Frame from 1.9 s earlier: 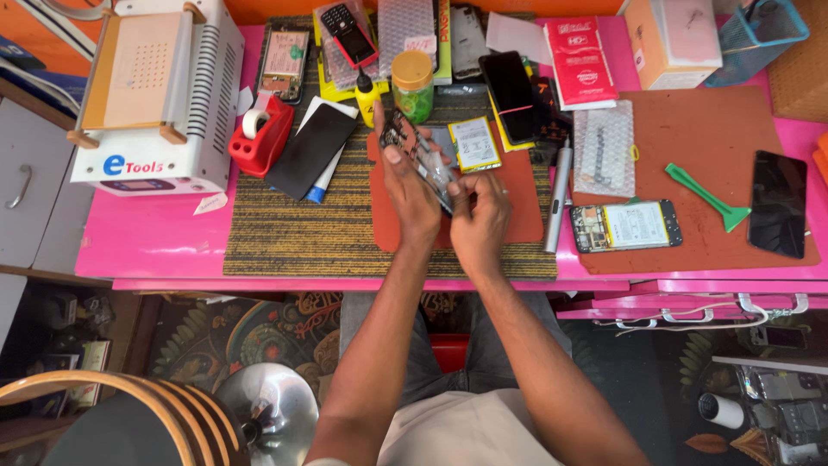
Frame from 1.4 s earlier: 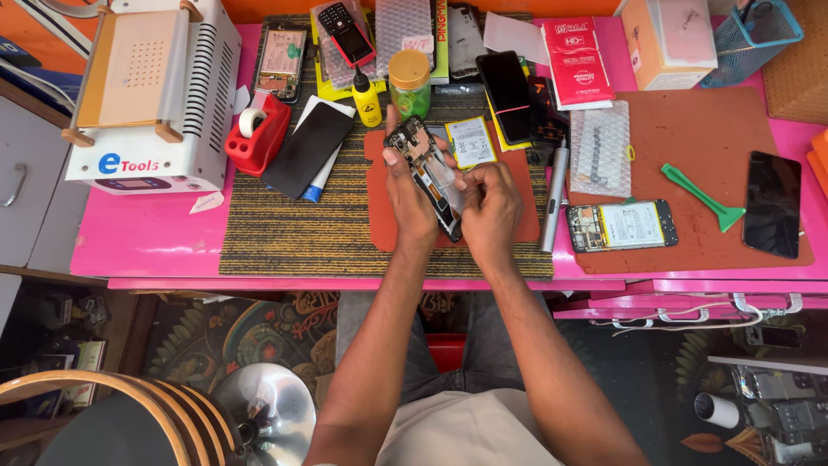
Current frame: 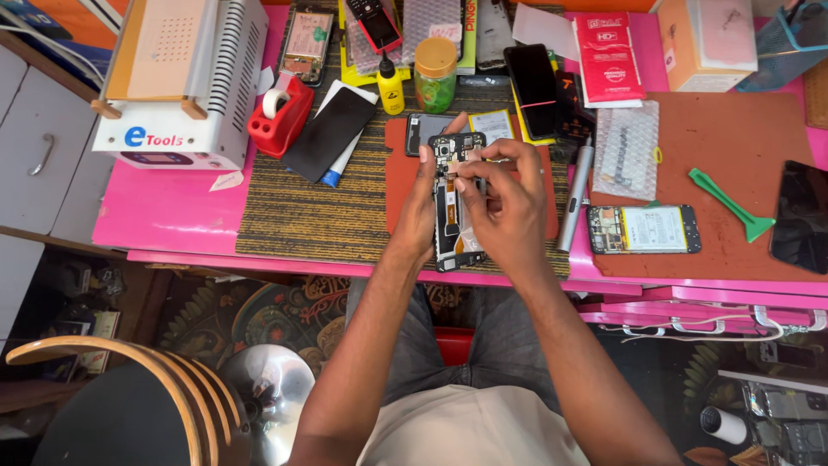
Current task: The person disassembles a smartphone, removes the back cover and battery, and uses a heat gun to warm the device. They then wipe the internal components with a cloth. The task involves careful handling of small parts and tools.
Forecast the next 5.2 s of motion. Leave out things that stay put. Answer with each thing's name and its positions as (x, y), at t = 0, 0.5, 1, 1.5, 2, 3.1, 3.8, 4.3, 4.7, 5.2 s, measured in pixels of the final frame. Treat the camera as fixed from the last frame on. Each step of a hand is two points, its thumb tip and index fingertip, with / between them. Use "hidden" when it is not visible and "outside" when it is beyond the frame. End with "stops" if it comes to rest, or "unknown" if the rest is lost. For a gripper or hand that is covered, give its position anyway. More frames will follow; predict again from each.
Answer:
smartphone midframe with circuit board: (458, 199) (456, 204) (454, 206) (452, 205) (455, 203) (457, 198) (464, 197) (461, 206) (442, 192) (451, 194)
left hand: (416, 147)/(462, 118) (420, 148)/(464, 123) (422, 149)/(463, 125) (416, 149)/(458, 127) (425, 146)/(468, 126) (412, 143)/(463, 116) (419, 143)/(472, 114) (423, 151)/(475, 129) (397, 141)/(442, 113) (402, 144)/(447, 111)
right hand: (456, 178)/(460, 167) (454, 187)/(456, 174) (453, 189)/(455, 174) (450, 189)/(451, 174) (459, 195)/(469, 186) (453, 236)/(454, 225) (460, 227)/(469, 212) (455, 188)/(465, 182) (473, 228)/(463, 227) (485, 257)/(473, 257)

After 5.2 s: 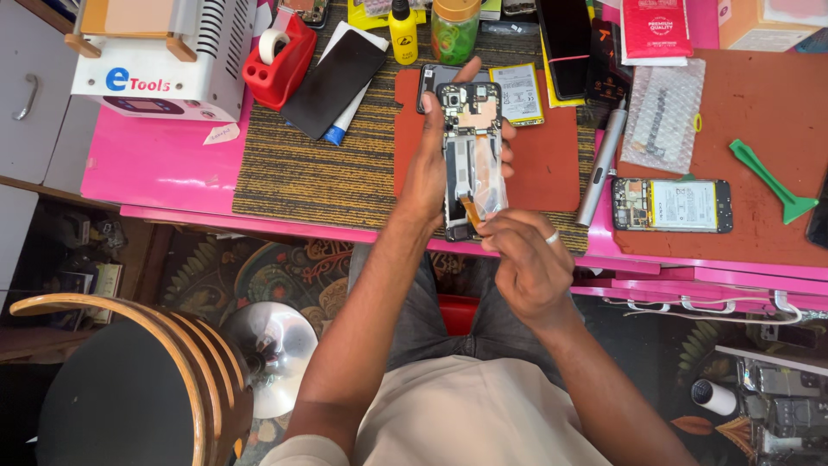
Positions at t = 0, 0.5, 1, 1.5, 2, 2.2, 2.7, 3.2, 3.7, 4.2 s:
smartphone midframe with circuit board: (472, 159) (487, 175) (489, 177) (491, 178) (492, 149) (490, 114) (493, 101) (495, 105) stops
left hand: (418, 97)/(470, 58) (448, 111)/(501, 89) (457, 115)/(506, 92) (464, 116)/(515, 99) (458, 82)/(514, 62) (453, 50)/(508, 23) (458, 34)/(513, 13) (463, 37)/(517, 15) (475, 33)/(528, 23) (473, 35)/(526, 23)
right hand: (506, 232)/(494, 233) (512, 169)/(518, 162) (486, 215)/(487, 198) (479, 219)/(480, 206) (478, 187)/(479, 161) (477, 154)/(476, 129) (479, 133)/(480, 113) (498, 149)/(486, 143) (492, 125)/(488, 116) (492, 135)/(492, 120)

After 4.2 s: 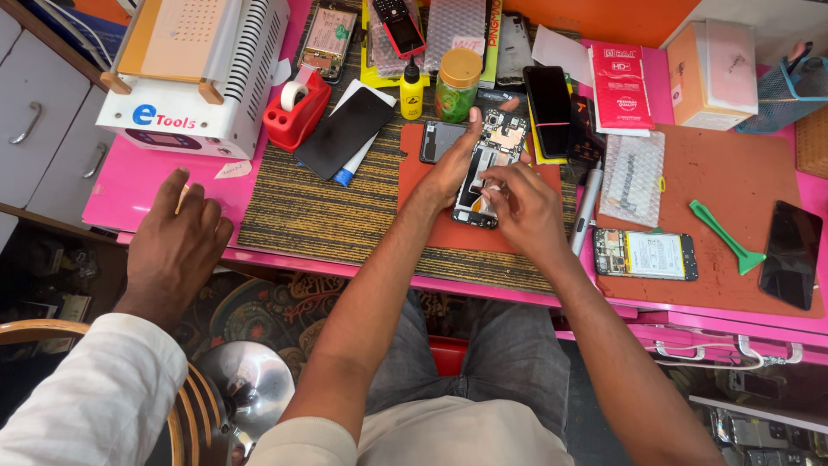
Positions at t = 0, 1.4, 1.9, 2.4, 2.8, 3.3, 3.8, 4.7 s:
smartphone midframe with circuit board: (492, 167) (502, 155) (518, 153) (521, 155) (519, 156) (538, 132) (596, 143) (504, 215)
phone display panel with white back and flex cable: hidden (485, 163) (495, 162) (494, 164) (493, 165) (502, 171) (491, 173) (350, 209)
left hand: (472, 108)/(515, 101) (481, 121)/(492, 92) (487, 128)/(493, 102) (498, 157)/(490, 110) (495, 157)/(483, 111) (504, 163)/(503, 114) (475, 153)/(478, 120) (361, 186)/(356, 161)
right hand: (486, 190)/(486, 177) (501, 202)/(518, 184) (510, 207)/(558, 180) (509, 207)/(561, 177) (508, 208)/(559, 175) (524, 188)/(582, 164) (618, 202)/(599, 168) (569, 186)/(541, 196)

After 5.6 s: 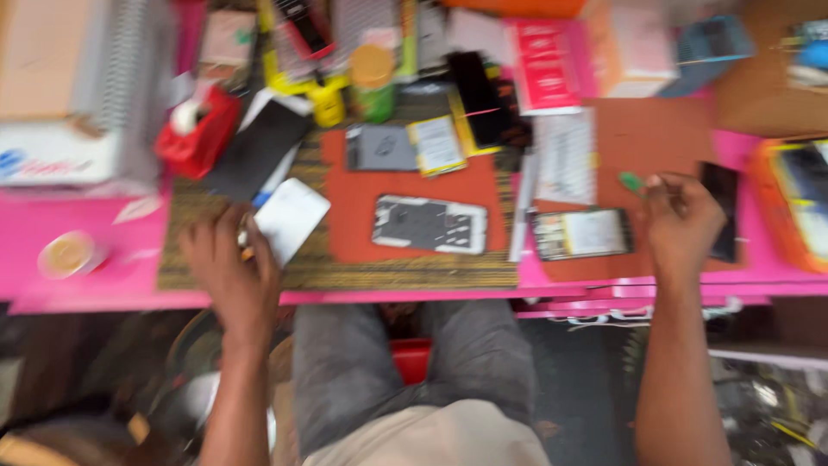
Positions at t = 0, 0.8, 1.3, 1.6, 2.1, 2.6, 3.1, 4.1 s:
smartphone midframe with circuit board: (430, 224) (444, 224) (441, 215) (422, 202) (405, 187) (374, 155) (367, 157) (374, 146)
phone display panel with white back and flex cable: (285, 225) (255, 240) stops
blue-handled tool with thin metal shaft: hidden hidden hidden hidden (529, 265) (509, 169) (511, 151) (502, 166)
left hand: (254, 223)/(245, 206) (435, 247)/(417, 192) (436, 242)/(416, 182) (426, 234)/(384, 146) (365, 150)/(366, 110) (352, 83)/(409, 72) (354, 81)/(411, 76) (361, 74)/(413, 70)

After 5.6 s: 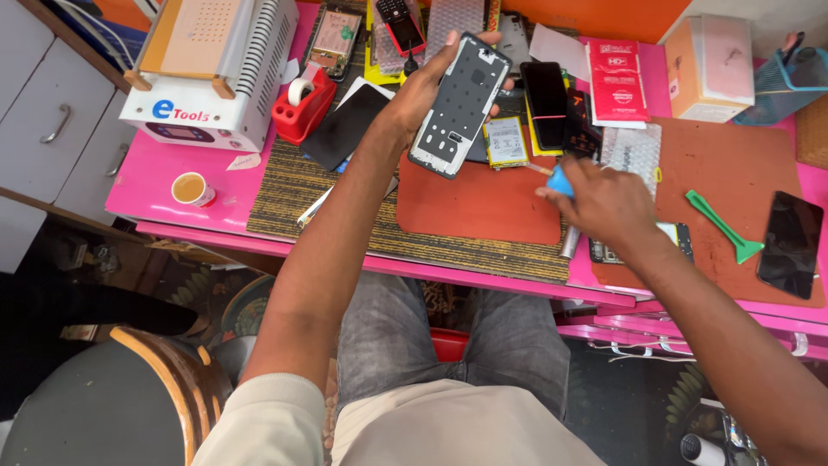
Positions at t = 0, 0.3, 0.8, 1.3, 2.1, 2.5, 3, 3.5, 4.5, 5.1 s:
smartphone midframe with circuit board: (459, 105) (467, 115) (465, 115) (463, 112) (461, 110) (456, 104) (457, 108) (455, 104) (473, 108) (479, 112)
blue-handled tool with thin metal shaft: (563, 181) (573, 156) (559, 172) (547, 190) (542, 193) (533, 206) (531, 207) (532, 215) (544, 219) (537, 223)
left hand: (450, 35)/(497, 38) (466, 45)/(510, 50) (464, 46)/(509, 51) (457, 43)/(501, 47) (451, 43)/(494, 46) (439, 39)/(483, 35) (444, 42)/(488, 41) (424, 45)/(480, 49) (451, 41)/(508, 53) (459, 44)/(514, 57)
right hand: (541, 192)/(568, 162) (553, 168)/(584, 140) (539, 186)/(568, 154) (527, 205)/(554, 178) (524, 208)/(551, 180) (514, 218)/(542, 192) (513, 218)/(542, 193) (513, 226)/(540, 198) (521, 235)/(550, 203) (515, 237)/(544, 206)

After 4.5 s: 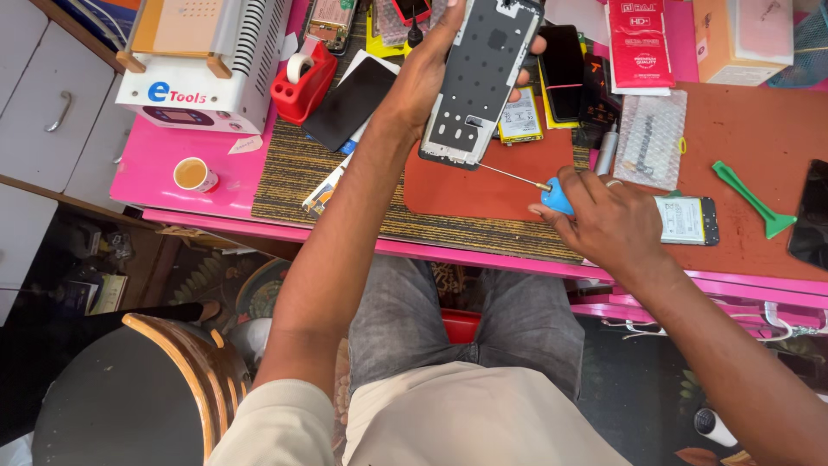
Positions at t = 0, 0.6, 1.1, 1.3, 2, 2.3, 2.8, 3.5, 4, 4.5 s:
smartphone midframe with circuit board: (481, 78) (488, 82) (474, 72) (468, 70) (476, 78) (481, 81) (499, 80) (488, 83) (459, 63) (456, 68)
blue-handled tool with thin metal shaft: (559, 197) (551, 201) (554, 205) (558, 202) (540, 209) (535, 211) (542, 209) (539, 215) (519, 225) (507, 229)
left hand: (457, 1)/(521, 12) (465, 4)/(526, 17) outside/(514, 6) outside (433, 6)/(503, 9) (440, 9)/(510, 6) (467, 2)/(540, 10) (441, 3)/outside (387, 13)/outside (381, 21)/outside
right hand: (534, 214)/(565, 179) (528, 217)/(558, 183) (526, 221)/(557, 188) (530, 212)/(563, 183) (515, 219)/(548, 187) (508, 223)/(542, 190) (520, 224)/(552, 188) (516, 229)/(546, 192) (497, 231)/(526, 202) (484, 231)/(512, 205)

